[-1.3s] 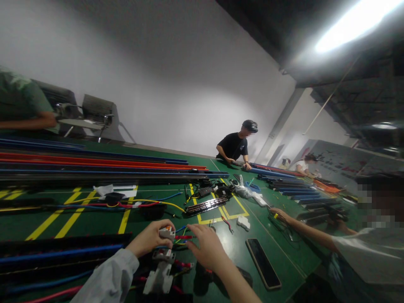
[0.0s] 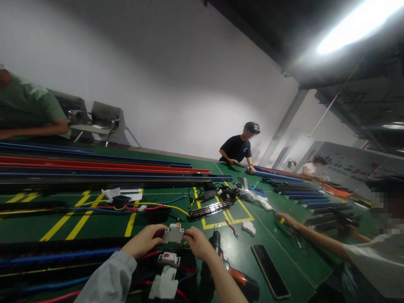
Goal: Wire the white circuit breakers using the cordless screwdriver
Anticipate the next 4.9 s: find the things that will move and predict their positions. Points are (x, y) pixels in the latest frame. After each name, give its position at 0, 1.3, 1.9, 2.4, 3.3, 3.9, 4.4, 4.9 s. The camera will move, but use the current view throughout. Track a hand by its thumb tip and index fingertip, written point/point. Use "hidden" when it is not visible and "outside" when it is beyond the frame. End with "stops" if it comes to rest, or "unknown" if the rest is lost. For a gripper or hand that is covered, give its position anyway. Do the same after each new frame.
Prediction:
long black strip with colored wires: (47, 210) (47, 210) (47, 210) (47, 210) (47, 210) (47, 210) (8, 214) (7, 221)
left hand: (163, 240)/(171, 235) (166, 240)/(168, 235) (166, 239)/(167, 235) (167, 233)/(172, 223) unknown

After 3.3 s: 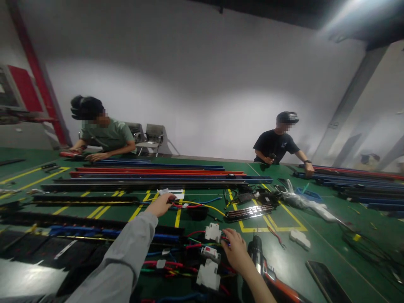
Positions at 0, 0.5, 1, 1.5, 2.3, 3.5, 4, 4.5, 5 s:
white circuit breaker with blue switch: (300, 239) (300, 239) (300, 239) (300, 239) (300, 239) (291, 234) (284, 225) (221, 218) (211, 217)
long black strip with colored wires: (117, 201) (117, 201) (108, 187) (108, 197) (113, 198) (159, 198) (149, 198) (134, 196) (134, 195)

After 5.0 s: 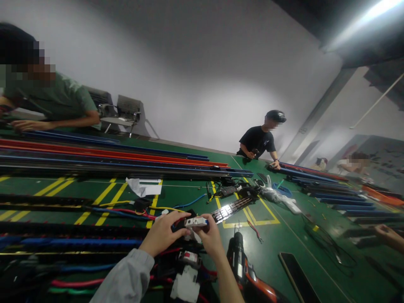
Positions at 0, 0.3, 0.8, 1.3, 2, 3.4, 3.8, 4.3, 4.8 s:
black and orange cordless screwdriver: (246, 272) (246, 272) (246, 272) (247, 282) (270, 293) (243, 298) (242, 295) (244, 298) (270, 301)
white circuit breaker with blue switch: (196, 222) (197, 223) (195, 223) (192, 226) (188, 227) (189, 227) (190, 231) (190, 231) (188, 227)
long black strip with colored wires: (60, 204) (64, 203) (63, 205) (74, 208) (60, 211) (52, 208) (48, 209) stops
left hand: (188, 229)/(190, 215) (188, 226)/(189, 218) (187, 227)/(189, 220) (185, 225)/(186, 219) stops
right hand: (195, 227)/(199, 218) (196, 228)/(198, 220) (193, 232)/(196, 220) (259, 299)/(250, 261) (263, 271)/(256, 267) (231, 295)/(230, 267) (230, 291)/(227, 288) (232, 290)/(228, 270) (257, 292)/(255, 276)

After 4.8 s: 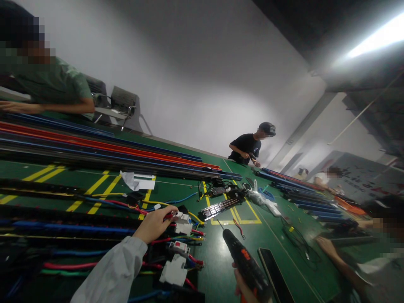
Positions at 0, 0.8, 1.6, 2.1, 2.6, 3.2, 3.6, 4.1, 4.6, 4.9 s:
black and orange cordless screwdriver: (246, 274) (223, 267) (231, 265) (231, 265) (231, 265) (231, 265) (231, 265) (227, 273) (245, 275) (252, 267)
long black strip with colored wires: (54, 191) (50, 190) (50, 188) (49, 188) (47, 188) (52, 188) (63, 189) (69, 191) stops
right hand: (237, 270)/(236, 259) (239, 284)/(226, 250) (192, 217)/(187, 211) (193, 218)/(187, 212) (193, 217)/(187, 215) (189, 217)/(183, 212) (189, 223)/(187, 208) (246, 300)/(232, 258) (245, 282)/(245, 258) (250, 258)/(244, 254)

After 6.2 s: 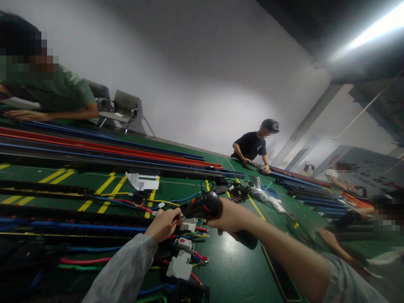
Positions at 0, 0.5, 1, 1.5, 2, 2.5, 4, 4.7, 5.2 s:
black and orange cordless screwdriver: (220, 216) (214, 209) (213, 207) (210, 202) (212, 202) (213, 202) (212, 202) (211, 200) (211, 199)
right hand: (210, 224)/(204, 216) (206, 219)/(203, 216) (205, 217)/(203, 213) (203, 214)/(201, 209) (203, 214)/(202, 208) (203, 214)/(203, 208) (203, 214)/(202, 207) (203, 213)/(202, 207) (205, 212)/(199, 205)

